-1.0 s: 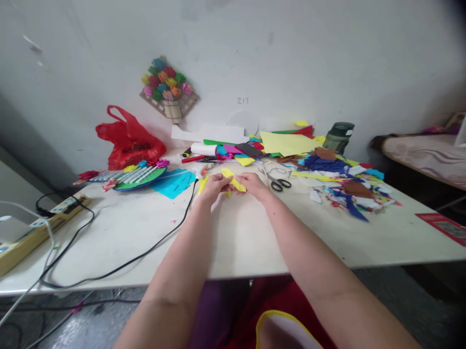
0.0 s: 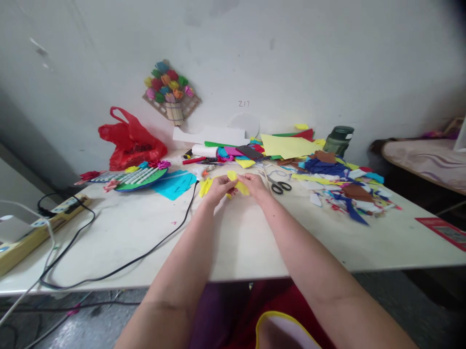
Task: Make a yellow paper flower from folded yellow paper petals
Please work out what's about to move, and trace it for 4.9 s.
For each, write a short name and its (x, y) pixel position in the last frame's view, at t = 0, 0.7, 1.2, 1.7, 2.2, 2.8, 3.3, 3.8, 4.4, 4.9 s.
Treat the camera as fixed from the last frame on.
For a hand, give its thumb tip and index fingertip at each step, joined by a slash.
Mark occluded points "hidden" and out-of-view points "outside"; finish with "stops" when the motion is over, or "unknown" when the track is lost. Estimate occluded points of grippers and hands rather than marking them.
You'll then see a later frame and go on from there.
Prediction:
left hand: (239, 181)/(237, 186) (244, 185)/(238, 192) (242, 185)/(238, 191) (239, 179)/(234, 186) (235, 178)/(231, 181) (226, 170)/(227, 179) (236, 182)/(230, 183) (234, 184)/(231, 182) (231, 184)/(230, 180) (229, 183)/(230, 179)

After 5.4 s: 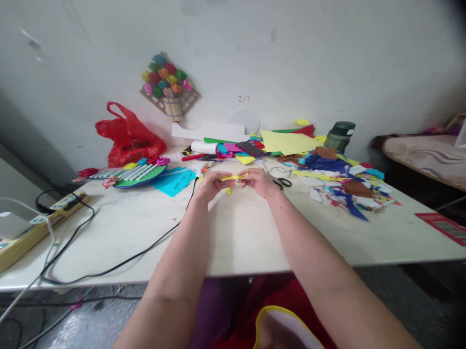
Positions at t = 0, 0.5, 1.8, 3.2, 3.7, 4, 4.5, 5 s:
left hand: (225, 175)/(229, 175) (230, 178)/(231, 174) (231, 169)/(226, 179) (222, 166)/(218, 173) (233, 171)/(228, 179) (234, 173)/(229, 180) (235, 176)/(229, 182) (232, 170)/(226, 178)
right hand: (244, 177)/(239, 176) (239, 176)/(240, 177) (236, 173)/(239, 179) (241, 175)/(239, 173) (232, 177)/(237, 185) (233, 180)/(238, 184) (233, 180)/(236, 187) (233, 177)/(234, 183)

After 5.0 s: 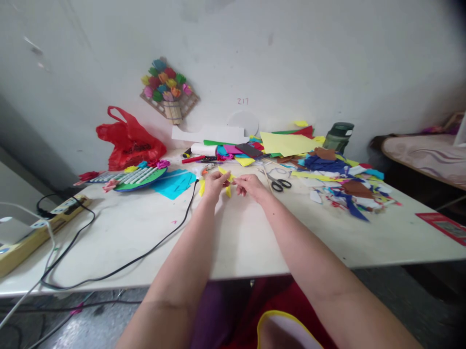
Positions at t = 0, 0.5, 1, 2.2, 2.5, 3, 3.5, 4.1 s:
yellow paper petal: (227, 175) (227, 177) (229, 171) (231, 179) (232, 181) (227, 176) (229, 170) (215, 166)
left hand: (231, 172)/(226, 180) (224, 169)/(220, 175) (217, 162)/(219, 168) (229, 170)/(230, 174) (233, 170)/(232, 178) (221, 165)/(224, 172) (233, 171)/(233, 176) (219, 165)/(217, 171)

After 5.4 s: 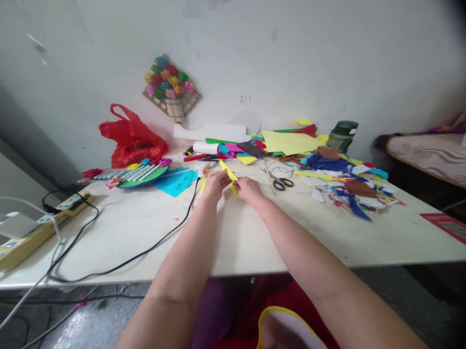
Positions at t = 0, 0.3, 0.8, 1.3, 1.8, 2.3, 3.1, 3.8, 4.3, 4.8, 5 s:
yellow paper petal: (228, 171) (230, 174) (231, 172) (230, 174) (229, 171) (235, 175) (239, 178) stops
yellow paper petal: (234, 190) (236, 193) (234, 192) (237, 194) (243, 177) stops
left hand: (228, 169)/(227, 173) (230, 172)/(230, 175) (230, 170)/(230, 174) (231, 171)/(229, 176) (233, 170)/(230, 175) (238, 175)/(235, 179) (240, 179)/(239, 182) stops
right hand: (237, 186)/(234, 185) (235, 189)/(238, 186) (233, 191)/(237, 187) (234, 190)/(237, 188) (242, 176)/(242, 176) (241, 177)/(243, 176) (240, 178)/(243, 178) (241, 178)/(244, 178) (239, 178)/(240, 175) (240, 177)/(241, 176) (241, 171)/(242, 176)

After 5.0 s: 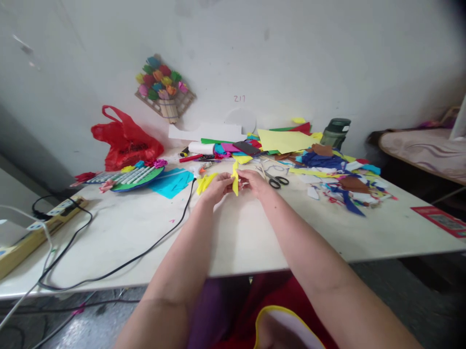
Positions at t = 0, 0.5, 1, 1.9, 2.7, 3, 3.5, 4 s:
left hand: (238, 178)/(234, 180) (241, 179)/(238, 183) (241, 176)/(238, 181) (238, 178)/(235, 183) (228, 169)/(236, 177) (233, 175)/(236, 177) stops

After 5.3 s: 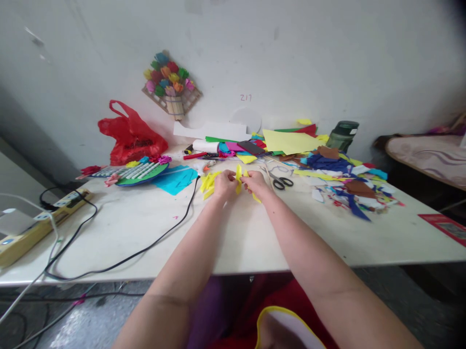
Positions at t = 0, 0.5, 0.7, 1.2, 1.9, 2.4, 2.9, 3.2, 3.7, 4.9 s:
yellow paper petal: (252, 192) (253, 193) (252, 193) (257, 182) (246, 170) (242, 173) stops
left hand: (236, 183)/(236, 177) (238, 182)/(236, 176) (237, 183)/(237, 177) (236, 183)/(235, 177) (238, 182)/(236, 179) (235, 184)/(240, 176) (233, 177)/(239, 177) (231, 171)/(238, 176) (235, 180)/(239, 176) (237, 180)/(242, 175)
right hand: (239, 180)/(242, 180) (238, 179)/(240, 181) (238, 176)/(241, 180) (256, 168)/(254, 170) (257, 163)/(261, 165) (252, 167)/(254, 165) (248, 170)/(249, 169) (247, 169)/(249, 168) (246, 172)/(248, 168) (247, 177)/(245, 170)

